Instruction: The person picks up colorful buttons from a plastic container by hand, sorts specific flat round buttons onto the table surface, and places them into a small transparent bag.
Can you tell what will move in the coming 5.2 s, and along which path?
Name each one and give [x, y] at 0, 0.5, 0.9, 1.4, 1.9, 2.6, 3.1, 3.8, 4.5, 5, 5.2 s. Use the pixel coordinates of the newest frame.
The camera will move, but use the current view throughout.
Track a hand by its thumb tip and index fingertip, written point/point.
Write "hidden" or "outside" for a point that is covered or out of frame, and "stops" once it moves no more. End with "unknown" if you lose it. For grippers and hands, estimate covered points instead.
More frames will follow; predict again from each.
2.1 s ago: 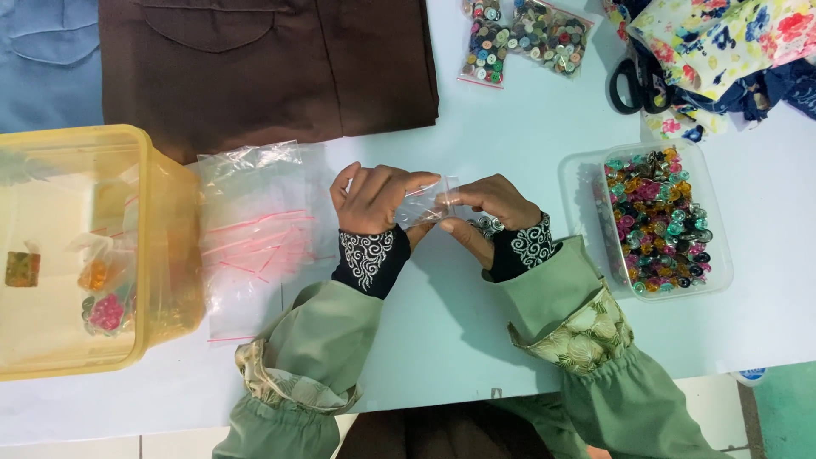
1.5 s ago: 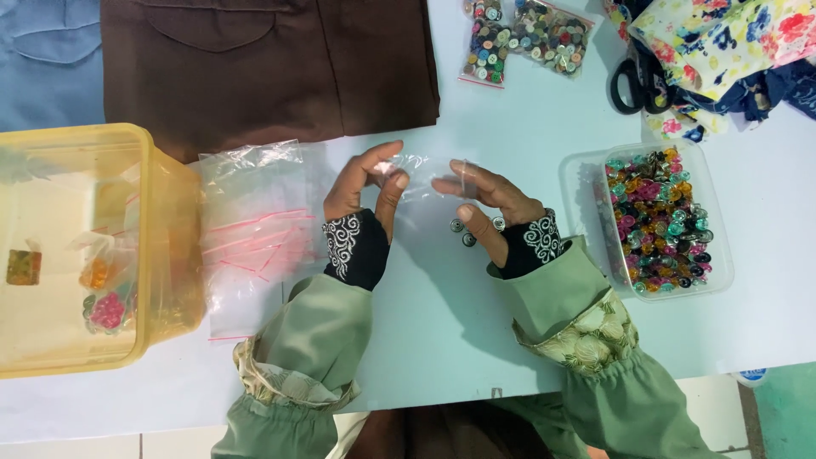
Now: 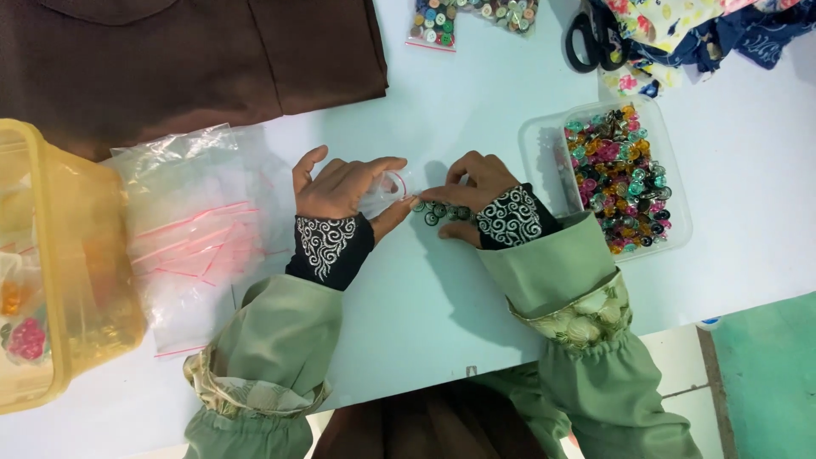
small clear zip bag: [386, 191] [399, 195] [397, 197] [397, 201] [373, 178] [382, 189] [400, 203] [378, 183] [387, 194] [405, 202] [399, 199]
left hand: [413, 192]/[405, 159] [418, 204]/[415, 166] [416, 208]/[409, 175] [425, 216]/[418, 175] [413, 190]/[384, 154] [398, 182]/[373, 172] [431, 217]/[411, 183] [408, 197]/[393, 158] [416, 196]/[393, 167] [425, 220]/[418, 179] [445, 213]/[417, 178]
right hand: [437, 233]/[426, 196] [431, 202]/[427, 203] [440, 187]/[436, 191] [421, 210]/[411, 191] [416, 230]/[404, 204] [432, 201]/[418, 207] [418, 204]/[409, 194] [431, 193]/[430, 177] [432, 213]/[427, 209] [432, 194]/[429, 191] [446, 212]/[438, 179]

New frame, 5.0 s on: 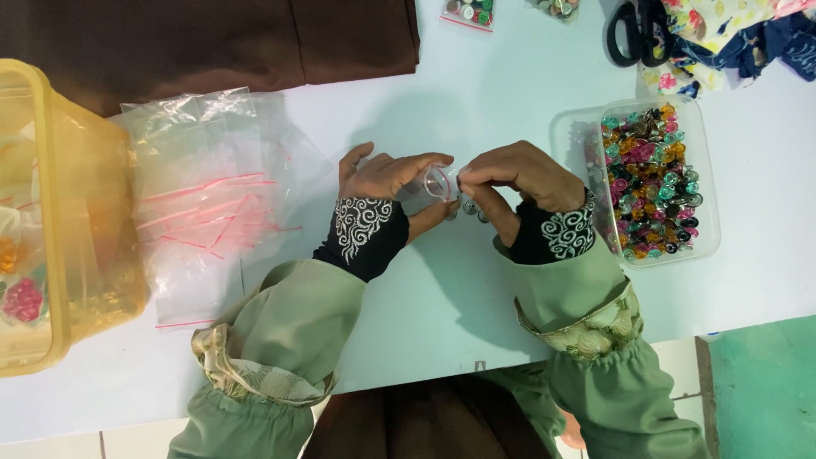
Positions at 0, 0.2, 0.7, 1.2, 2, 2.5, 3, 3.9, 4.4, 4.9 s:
flat round metallic button: hidden [483, 215] [476, 199] [469, 198] [457, 197] [457, 195] [454, 192] hidden hidden hidden
left hand: [448, 207]/[446, 163] [472, 202]/[442, 161] [450, 191]/[434, 145] [446, 192]/[437, 146] [453, 199]/[440, 154] [445, 200]/[438, 156] [444, 209]/[440, 150] [466, 193]/[434, 143] [441, 193]/[436, 146] [451, 186]/[434, 154]
right hand: [461, 181]/[458, 177] [471, 201]/[466, 165] [470, 209]/[470, 181] [462, 205]/[462, 195] [461, 204]/[455, 191] [456, 190]/[454, 190] [472, 184]/[462, 191] [462, 167]/[461, 162] [451, 175]/[443, 176] [444, 178]/[446, 185]

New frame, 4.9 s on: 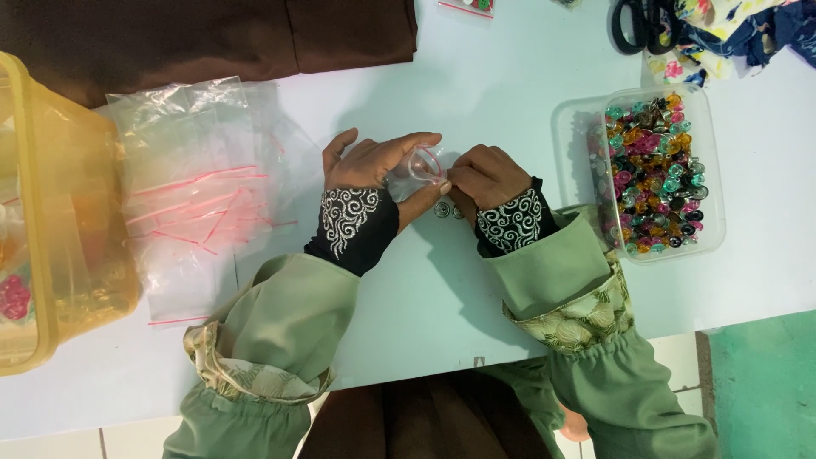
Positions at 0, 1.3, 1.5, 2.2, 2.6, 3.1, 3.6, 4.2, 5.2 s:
small clear zip bag: [416, 171] [412, 166] [407, 166] [409, 166] [422, 180] [412, 170] [429, 179] [465, 146] [451, 158]
flat round metallic button: [442, 209] [442, 209] [440, 213] [442, 196] [456, 168] hidden hidden hidden hidden
flat round metallic button: [459, 212] [459, 212] [454, 211] [460, 198] [464, 189] [465, 191] [454, 177] hidden hidden
left hand: [449, 181]/[432, 149] [450, 189]/[430, 132] [449, 181]/[420, 147] [448, 186]/[422, 141] [442, 196]/[439, 150] [443, 183]/[430, 135] [445, 199]/[444, 150] [446, 196]/[447, 147] [435, 169]/[447, 149]
right hand: [443, 173]/[445, 180] [455, 191]/[454, 172] [444, 220]/[438, 209] [441, 184]/[441, 189] [461, 165]/[459, 156] [464, 198]/[470, 182] [458, 180]/[459, 168] [499, 142]/[497, 138] [485, 153]/[491, 127]

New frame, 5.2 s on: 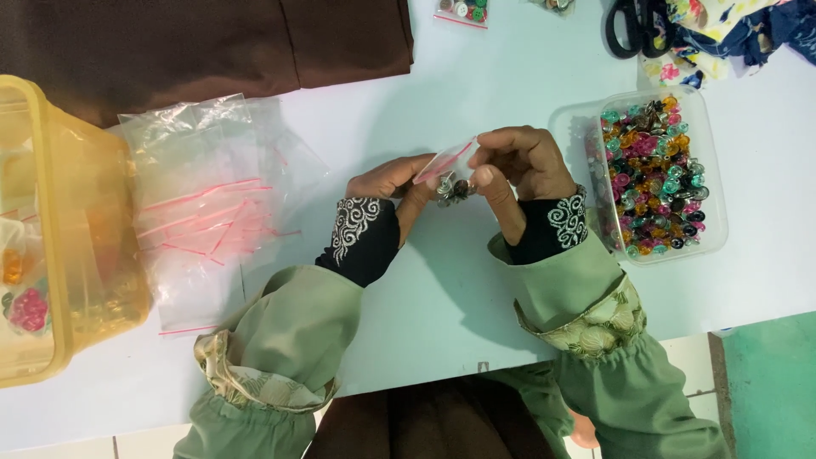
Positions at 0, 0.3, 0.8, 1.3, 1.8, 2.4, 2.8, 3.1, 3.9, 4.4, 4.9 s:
small clear zip bag: [449, 172] [426, 157] [440, 164] [451, 179] [476, 169] [465, 140] [465, 156] [471, 153] [457, 177] [463, 157] [500, 126]
left hand: [434, 182]/[445, 164] [416, 162]/[432, 153] [428, 159]/[435, 158] [441, 178]/[437, 181] [458, 212]/[466, 203] [439, 179]/[452, 182] [438, 189]/[440, 189] [445, 188]/[447, 193] [440, 181]/[434, 179] [457, 210]/[452, 173] [452, 178]/[430, 132]
right hand: [481, 167]/[486, 141] [444, 174]/[464, 133] [436, 193]/[450, 175] [456, 186]/[460, 180] [513, 145]/[505, 148] [465, 182]/[463, 164] [458, 195]/[461, 163] [454, 199]/[465, 158] [447, 208]/[453, 167] [472, 183]/[477, 155] [487, 167]/[494, 138]

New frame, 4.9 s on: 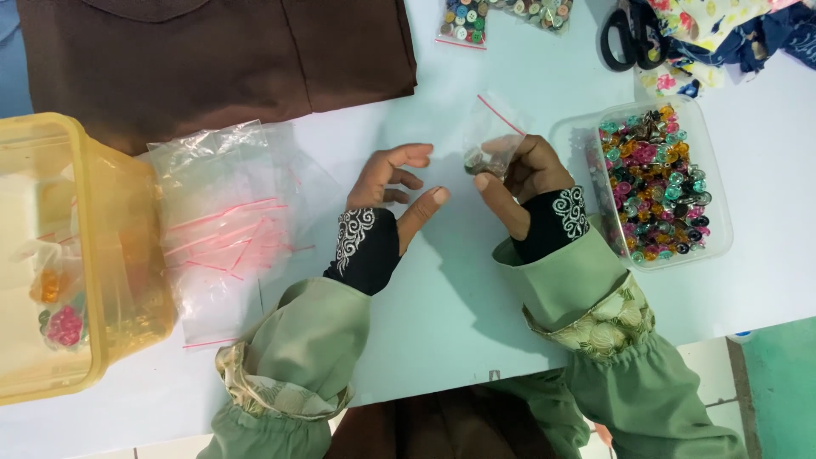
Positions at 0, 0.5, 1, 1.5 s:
small clear zip bag: [492, 138] [432, 161] [431, 170] [430, 155]
left hand: [447, 188]/[426, 147] [437, 196]/[441, 176] [444, 215]/[439, 164] [446, 204]/[434, 170]
right hand: [481, 177]/[487, 149] [471, 183]/[477, 152] [460, 192]/[465, 179] [457, 197]/[461, 187]

